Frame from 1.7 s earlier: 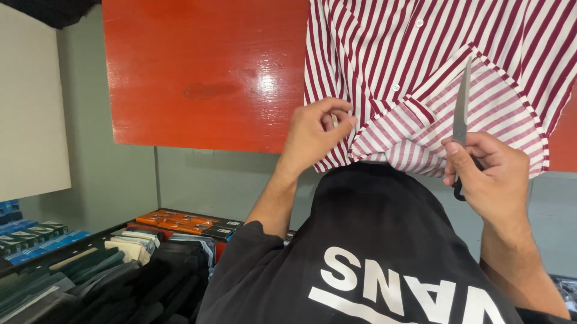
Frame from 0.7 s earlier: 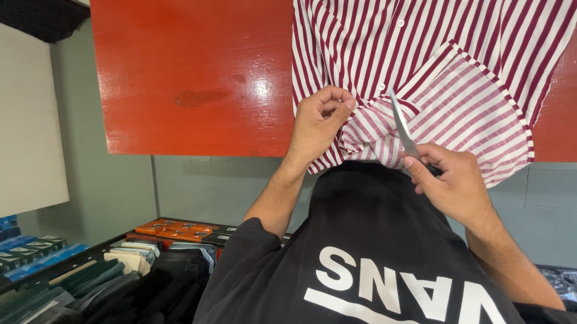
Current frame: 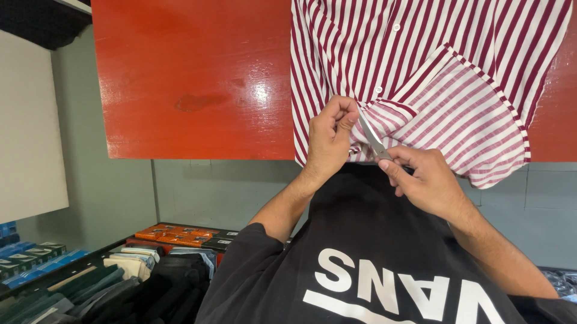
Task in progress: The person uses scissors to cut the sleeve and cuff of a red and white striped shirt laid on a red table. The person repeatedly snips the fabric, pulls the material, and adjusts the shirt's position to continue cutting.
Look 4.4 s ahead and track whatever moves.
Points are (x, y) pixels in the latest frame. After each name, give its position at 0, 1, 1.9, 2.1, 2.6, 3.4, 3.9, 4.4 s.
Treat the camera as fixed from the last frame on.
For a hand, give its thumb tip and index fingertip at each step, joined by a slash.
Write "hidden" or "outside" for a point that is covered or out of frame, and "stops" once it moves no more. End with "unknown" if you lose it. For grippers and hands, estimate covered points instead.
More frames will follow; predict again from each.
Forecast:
black-handled scissors: (382, 153) (416, 136) (383, 153) (375, 156) (375, 156) (372, 152) (430, 121) (408, 145)
left hand: (356, 108)/(359, 116) (359, 119)/(348, 101) (342, 102)/(344, 108) (343, 101)/(345, 107) (342, 101)/(346, 106) (349, 109)/(350, 118) (289, 91)/(293, 91) (352, 118)/(344, 105)
right hand: (383, 161)/(382, 170) (411, 145)/(405, 146) (386, 163)/(384, 170) (380, 167)/(377, 174) (378, 168)/(380, 175) (373, 159)/(373, 166) (422, 129)/(416, 131) (404, 155)/(401, 157)

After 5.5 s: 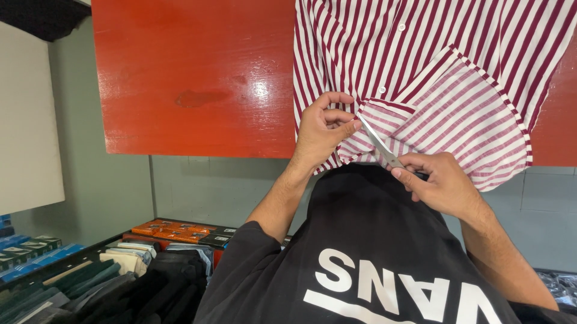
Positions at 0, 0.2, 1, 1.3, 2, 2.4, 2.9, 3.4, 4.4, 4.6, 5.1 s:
red and white striped shirt: (421, 79) (421, 80) (420, 80) (421, 81) (418, 79) (417, 79) (416, 79) (409, 79) (413, 81) (410, 71) (409, 72)
black-handled scissors: (392, 159) (392, 160) (408, 131) (403, 125) (398, 130) (425, 119) (430, 97) (507, 90) outside outside (469, 125)
left hand: (362, 122)/(352, 104) (364, 124)/(351, 107) (367, 135)/(351, 114) (379, 142)/(369, 114) (378, 145)/(376, 140) (277, 95)/(256, 46) (348, 134)/(347, 135) (266, 95)/(259, 91) (349, 30)/outside (366, 80)/(370, 52) (396, 139)/(400, 126)
right hand: (394, 170)/(395, 180) (393, 170)/(394, 179) (390, 145)/(393, 139) (378, 142)/(385, 124) (380, 140)/(380, 138) (404, 129)/(404, 124) (408, 107)/(406, 109) (483, 98)/(472, 96) (550, 88)/outside (530, 114)/(535, 107) (443, 139)/(449, 140)

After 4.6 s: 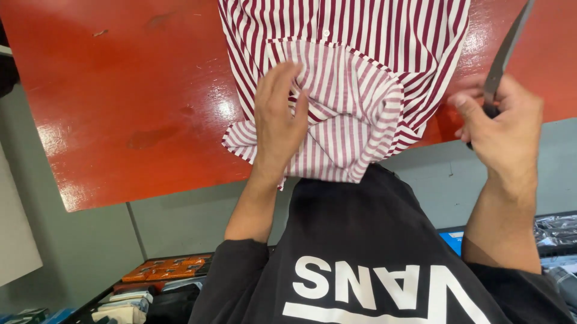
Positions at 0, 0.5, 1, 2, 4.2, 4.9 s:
red and white striped shirt: (341, 76) (342, 75) (340, 77) (329, 87) (359, 51) (380, 50)
black-handled scissors: (492, 83) (408, 114) (407, 117) (438, 89) hidden hidden
left hand: (304, 91)/(299, 66) (346, 141)/(347, 128) (353, 139)/(352, 126) (254, 145)/(250, 153) (313, 97)/(275, 57) (349, 145)/(338, 149)
right hand: (455, 94)/(458, 88) (388, 132)/(395, 131) (389, 134)/(398, 143) (417, 104)/(417, 104) unknown

